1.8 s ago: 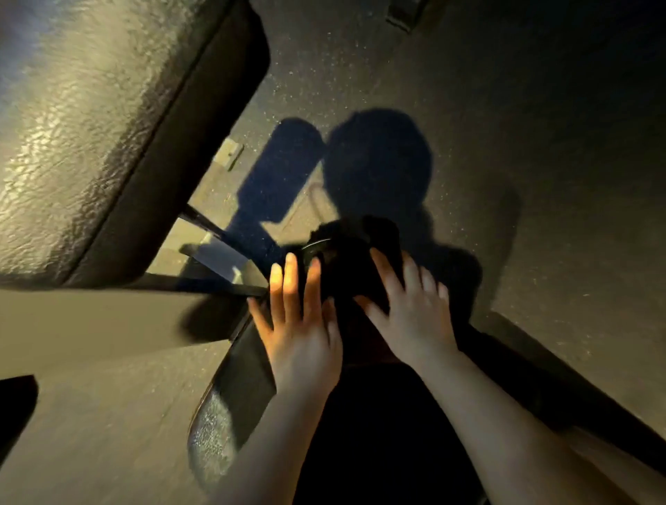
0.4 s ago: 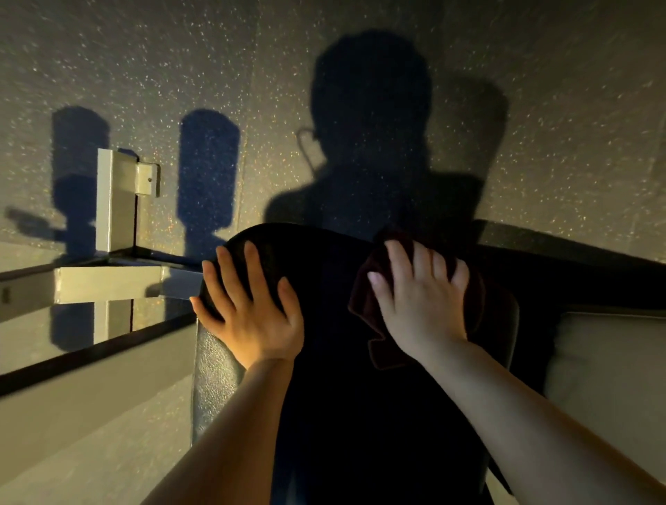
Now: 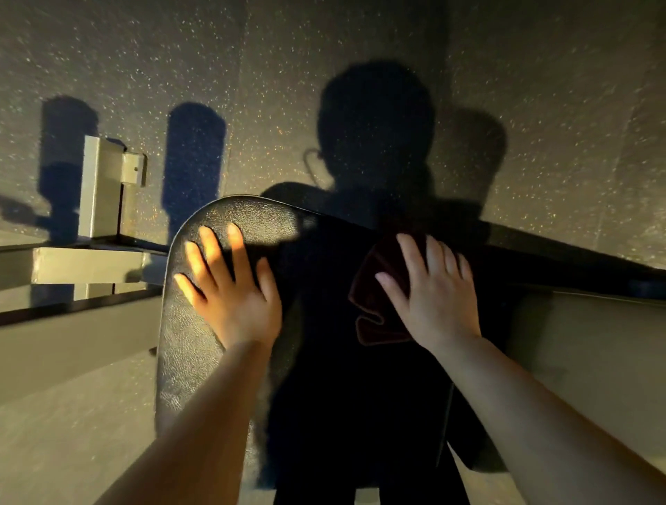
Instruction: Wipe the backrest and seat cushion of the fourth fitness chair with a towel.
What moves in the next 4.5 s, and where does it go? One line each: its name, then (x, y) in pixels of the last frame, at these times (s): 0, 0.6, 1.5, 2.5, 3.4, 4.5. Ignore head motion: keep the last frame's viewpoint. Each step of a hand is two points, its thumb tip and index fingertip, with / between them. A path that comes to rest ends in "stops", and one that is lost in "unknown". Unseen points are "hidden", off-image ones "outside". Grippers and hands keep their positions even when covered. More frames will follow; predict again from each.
brown towel: (393, 286) (414, 305) (318, 280) (407, 387) (373, 412) (398, 418)
left hand: (259, 262)/(229, 230) (315, 307)/(284, 273) (249, 383)/(214, 349) (291, 467)/(185, 442) (285, 470)/(193, 433) (299, 495)/(275, 452)
right hand: (385, 270)/(408, 240) (406, 280)/(422, 243) (263, 299)/(271, 246) (358, 432)/(382, 385) (310, 460)/(308, 399) (371, 486)/(368, 428)

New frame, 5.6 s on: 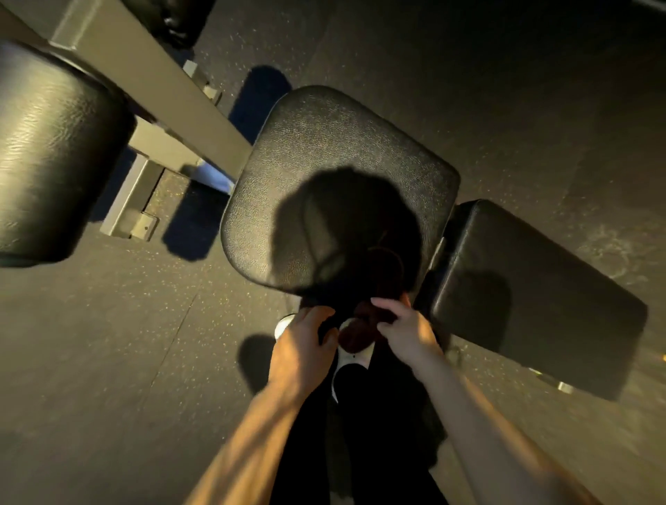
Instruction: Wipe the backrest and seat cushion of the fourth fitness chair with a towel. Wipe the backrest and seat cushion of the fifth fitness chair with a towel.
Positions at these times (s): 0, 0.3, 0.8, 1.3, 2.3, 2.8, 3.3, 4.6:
brown towel: (369, 307) (359, 342) hidden hidden hidden hidden hidden hidden
left hand: (331, 330)/(332, 309) (371, 371)/(346, 320) unknown
right hand: (379, 323)/(366, 301) (390, 345)/(362, 305) unknown

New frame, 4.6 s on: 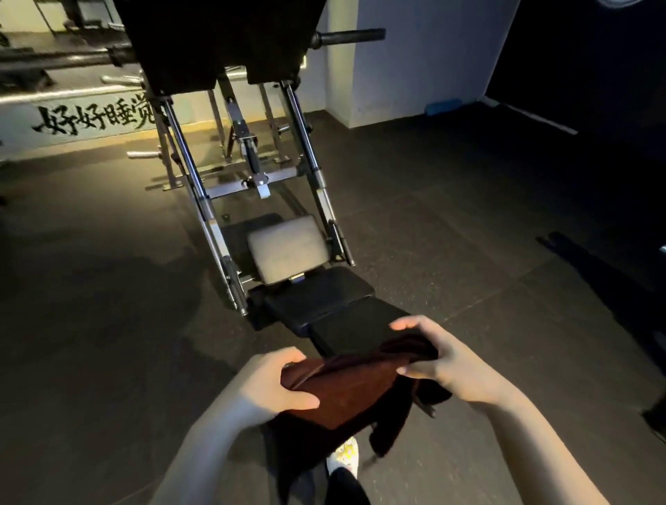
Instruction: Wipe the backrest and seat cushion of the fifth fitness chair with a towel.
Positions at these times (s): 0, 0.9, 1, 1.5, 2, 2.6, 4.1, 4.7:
brown towel: (349, 401) (405, 267) (397, 279) (388, 343) (401, 354) (421, 352) (409, 348) (398, 355)
left hand: (317, 402)/(310, 377) (386, 236)/(387, 244) (388, 245)/(389, 252) (398, 315)/(407, 314) (430, 328)/(437, 322) (430, 326)/(438, 321) (430, 324)/(440, 323) (430, 333)/(438, 324)
right hand: (397, 375)/(391, 331) (423, 308)/(428, 283) (412, 327)/(423, 301) (408, 354)/(430, 361) (407, 351)/(430, 356) (408, 353)/(430, 363) (444, 335)/(456, 342) (391, 358)/(417, 364)

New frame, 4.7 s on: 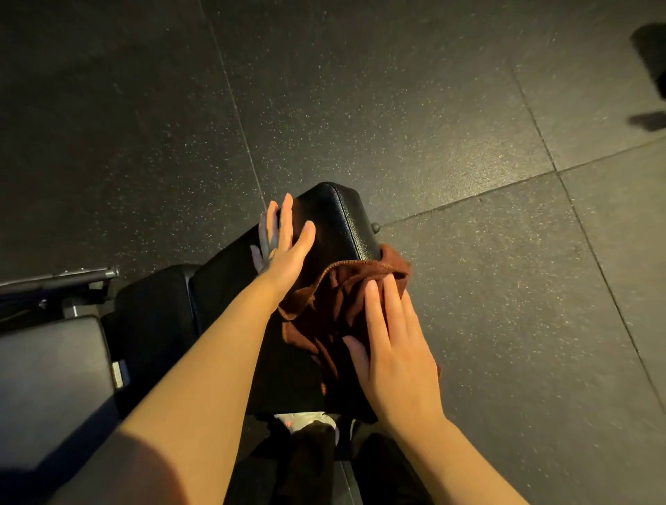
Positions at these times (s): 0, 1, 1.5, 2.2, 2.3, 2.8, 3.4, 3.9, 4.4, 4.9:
brown towel: (349, 318) (334, 309) (344, 324) (332, 383) (331, 393) (327, 355) (325, 372) (324, 376) (331, 377) (322, 396)
left hand: (305, 221)/(286, 194) (305, 223)/(286, 191) (307, 233)/(293, 192) (277, 383)/(279, 324) (279, 364)/(281, 311) (273, 376)/(279, 305) (265, 380)/(266, 308) (264, 381)/(270, 306) (256, 377)/(274, 328) (258, 367)/(273, 324)
right hand: (351, 333)/(375, 285) (327, 243)/(346, 201) (326, 296)/(345, 255) (304, 392)/(323, 369) (293, 394)/(308, 380) (349, 349)/(380, 330) (318, 356)/(351, 337) (307, 356)/(346, 333) (303, 373)/(324, 330) (274, 404)/(287, 373)

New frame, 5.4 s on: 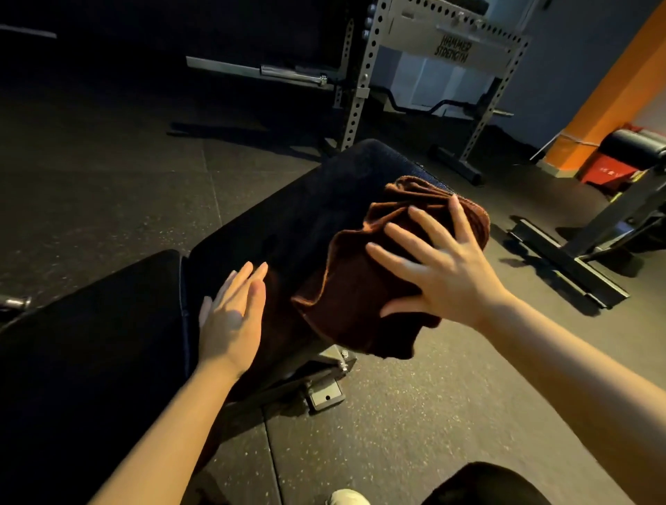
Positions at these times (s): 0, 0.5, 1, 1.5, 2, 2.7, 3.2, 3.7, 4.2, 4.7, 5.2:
brown towel: (385, 271) (376, 272) (332, 308) (287, 321) (306, 320) (262, 294) (259, 288) (306, 247) (339, 237) (340, 197) (336, 200)
left hand: (259, 270)/(267, 259) (247, 284)/(258, 266) (200, 446)/(169, 369) (187, 440)/(163, 376) (167, 389)/(152, 359) (175, 334)/(163, 311) (157, 345)/(157, 309) (167, 352)/(174, 355) (246, 248)/(224, 236) (245, 246)/(219, 239) (264, 213)/(222, 234)
right hand: (379, 304)/(374, 244) (301, 353)/(311, 281) (306, 368)/(301, 294) (207, 412)/(187, 339) (275, 355)/(270, 286) (189, 305)/(196, 265) (205, 279)/(216, 234) (249, 256)/(264, 216) (297, 238)/(299, 197) (300, 205)/(292, 175) (292, 201)/(293, 195)

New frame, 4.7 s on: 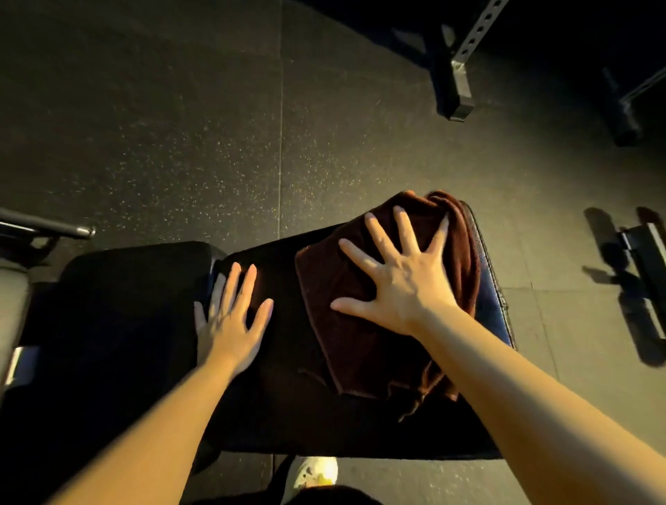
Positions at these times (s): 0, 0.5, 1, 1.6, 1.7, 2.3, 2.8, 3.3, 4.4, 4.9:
brown towel: (385, 292) (381, 282) (366, 270) (405, 249) (414, 244) (407, 236) (323, 274) (293, 261) (301, 271) (281, 267)
left hand: (269, 298)/(248, 267) (296, 266)/(253, 259) (283, 271)/(266, 219) (442, 190)/(426, 212) (463, 189)/(450, 207) (428, 234)/(432, 203) (339, 265)/(346, 227) (330, 273)/(339, 225) (322, 260)/(317, 235) (316, 247)/(305, 236)
right hand: (333, 297)/(340, 230) (328, 278)/(339, 238) (334, 227)/(336, 234) (438, 260)/(460, 222) (442, 257)/(466, 219) (442, 255)/(449, 225) (383, 253)/(370, 222) (377, 261)/(369, 227) (375, 264)/(365, 228) (372, 258)/(362, 222)

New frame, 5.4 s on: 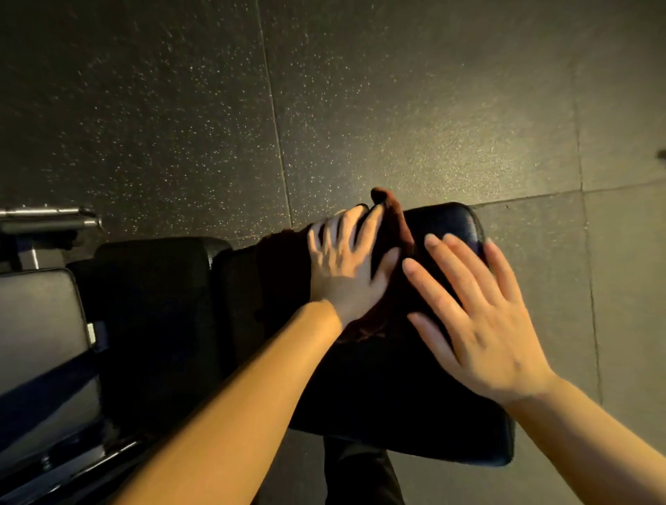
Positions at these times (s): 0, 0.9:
brown towel: (333, 266) (427, 291)
left hand: (390, 247)/(373, 205) (499, 346)/(486, 325)
right hand: (416, 305)/(414, 252) (530, 386)/(547, 342)

